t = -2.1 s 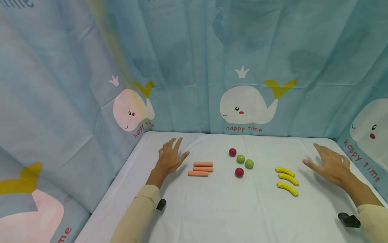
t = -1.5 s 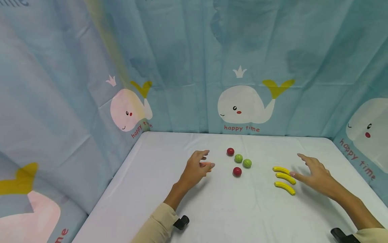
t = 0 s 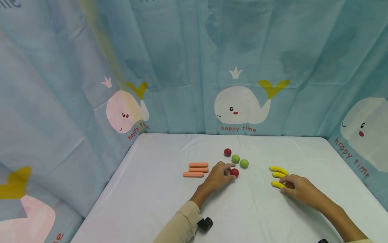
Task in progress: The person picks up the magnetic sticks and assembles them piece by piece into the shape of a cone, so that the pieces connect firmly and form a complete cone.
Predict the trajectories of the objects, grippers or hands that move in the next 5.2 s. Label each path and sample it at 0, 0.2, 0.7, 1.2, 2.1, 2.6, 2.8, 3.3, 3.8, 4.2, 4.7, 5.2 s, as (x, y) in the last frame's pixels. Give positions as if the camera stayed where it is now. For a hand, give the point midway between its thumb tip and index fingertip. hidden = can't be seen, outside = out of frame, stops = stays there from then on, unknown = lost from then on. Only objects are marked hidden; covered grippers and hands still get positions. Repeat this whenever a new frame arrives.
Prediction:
red magnetic ball: (235, 173) (235, 174) (232, 174) (237, 177) (246, 184) (246, 185) (247, 186) (246, 185) (247, 185) (249, 190) (247, 193) (246, 195)
curved yellow magnetic stick: (281, 186) (281, 186) (281, 187) (272, 186) (258, 187) (257, 195) (256, 198) (255, 199) (246, 198) (239, 196) hidden hidden
left hand: (233, 173) (232, 176) (232, 175) (237, 178) (245, 186) (244, 187) (244, 186) (244, 195) (243, 202) (236, 194) (245, 196) (244, 197)
right hand: (278, 189) (278, 189) (278, 190) (268, 190) (255, 191) (253, 197) (251, 195) (242, 186) (243, 187) (247, 192) (246, 197) (261, 183)

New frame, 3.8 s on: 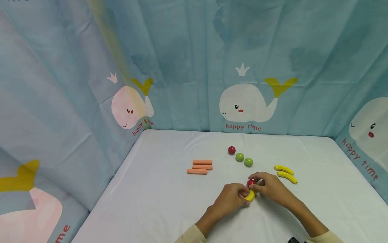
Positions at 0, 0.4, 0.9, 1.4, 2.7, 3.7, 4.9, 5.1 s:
red magnetic ball: (252, 184) (254, 189) (251, 192) stops
curved yellow magnetic stick: (250, 197) (243, 195) hidden hidden hidden hidden (244, 197) (240, 198)
curved yellow magnetic stick: (288, 176) (288, 176) (288, 176) hidden (285, 179) (269, 182) (258, 185) (258, 184)
left hand: (247, 201) (240, 193) (249, 195) (248, 196) (248, 196) (248, 196) (244, 197) (236, 197)
right hand: (247, 185) (251, 191) (250, 195) (265, 183) (282, 179) (265, 181) (254, 184) (254, 185)

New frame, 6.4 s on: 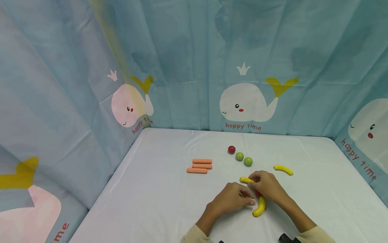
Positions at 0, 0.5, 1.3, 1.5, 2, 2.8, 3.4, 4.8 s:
red magnetic ball: (232, 150) (232, 150) (232, 150) (232, 150) (229, 153) (234, 165) (238, 176) (239, 179)
left hand: (252, 203) (227, 156) (231, 148) (231, 150) (228, 153) (233, 166) (237, 177) (254, 209)

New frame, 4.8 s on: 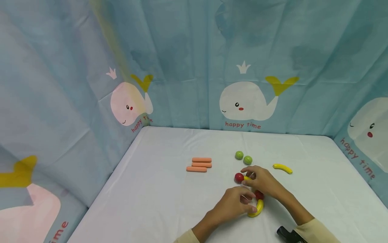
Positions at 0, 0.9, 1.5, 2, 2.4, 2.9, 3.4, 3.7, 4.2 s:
red magnetic ball: (259, 195) (255, 203) (242, 199) (231, 193) (229, 192) hidden hidden hidden hidden
red magnetic ball: (239, 178) (253, 179) (257, 184) (256, 193) (255, 194) stops
curved yellow magnetic stick: (259, 209) (242, 205) (230, 196) (224, 184) (224, 182) stops
curved yellow magnetic stick: (248, 179) (260, 193) (255, 198) (244, 201) (243, 201) hidden hidden hidden hidden
left hand: (254, 207) (234, 207) (226, 190) (224, 177) (231, 176) (255, 193) (251, 196) stops
right hand: (239, 180) (248, 180) (253, 186) (253, 196) (252, 196) (263, 177) (276, 165) (279, 167) (279, 170)

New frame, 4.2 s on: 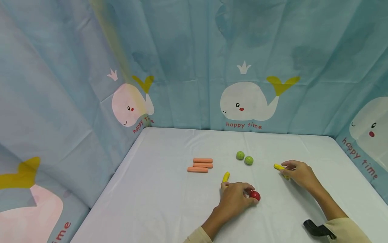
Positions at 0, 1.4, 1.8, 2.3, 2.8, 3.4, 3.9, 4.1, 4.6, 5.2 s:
red magnetic ball: hidden hidden hidden hidden hidden (229, 192) (236, 197) (238, 196) (238, 193) (242, 194)
red magnetic ball: (255, 197) (255, 193) (255, 193) (255, 193) (256, 196) (255, 195) (260, 191) (260, 188) (260, 185) (262, 184)
curved yellow magnetic stick: (226, 179) (226, 179) (226, 179) (226, 179) (226, 179) (226, 177) (229, 188) (231, 188) (232, 184) (236, 185)
curved yellow magnetic stick: hidden hidden hidden hidden (250, 202) (242, 201) (251, 201) (252, 199) (252, 196) (256, 196)
curved yellow magnetic stick: (283, 169) (268, 178) (264, 179) (262, 181) (260, 182) (259, 182) (257, 177) (255, 175) (254, 173) (253, 172)
left hand: (254, 197) (253, 194) (253, 194) (254, 195) (252, 193) (226, 176) (227, 181) (228, 181) (231, 177) (235, 178)
right hand: (281, 170) (265, 177) (260, 176) (258, 180) (257, 183) (255, 183) (255, 180) (254, 178) (252, 176) (252, 175)

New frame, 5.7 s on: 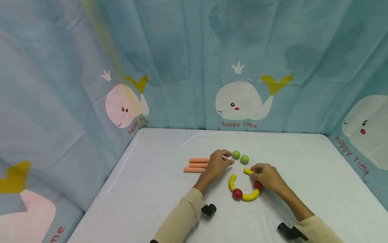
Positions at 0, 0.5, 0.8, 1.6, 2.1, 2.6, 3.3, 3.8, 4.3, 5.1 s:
green magnetic ball: (236, 155) (236, 155) (237, 157) (234, 160) (240, 168) (242, 171) stops
left hand: (230, 159) (234, 154) (235, 156) (232, 160) (239, 169) (240, 173) (236, 175) (233, 180) (233, 176) (227, 173)

